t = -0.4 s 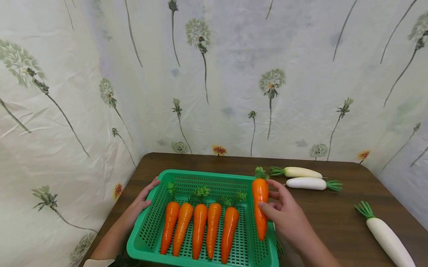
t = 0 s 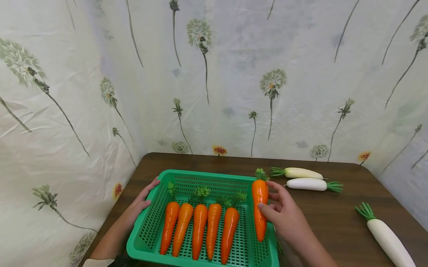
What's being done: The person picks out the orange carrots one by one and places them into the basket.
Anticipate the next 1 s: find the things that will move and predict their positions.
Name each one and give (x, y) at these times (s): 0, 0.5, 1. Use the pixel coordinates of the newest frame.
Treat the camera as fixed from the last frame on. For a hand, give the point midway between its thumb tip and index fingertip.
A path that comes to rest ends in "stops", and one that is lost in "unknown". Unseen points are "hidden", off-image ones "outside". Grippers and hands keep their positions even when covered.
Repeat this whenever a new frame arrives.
orange carrot with green top: (260, 206) (259, 207) (245, 220)

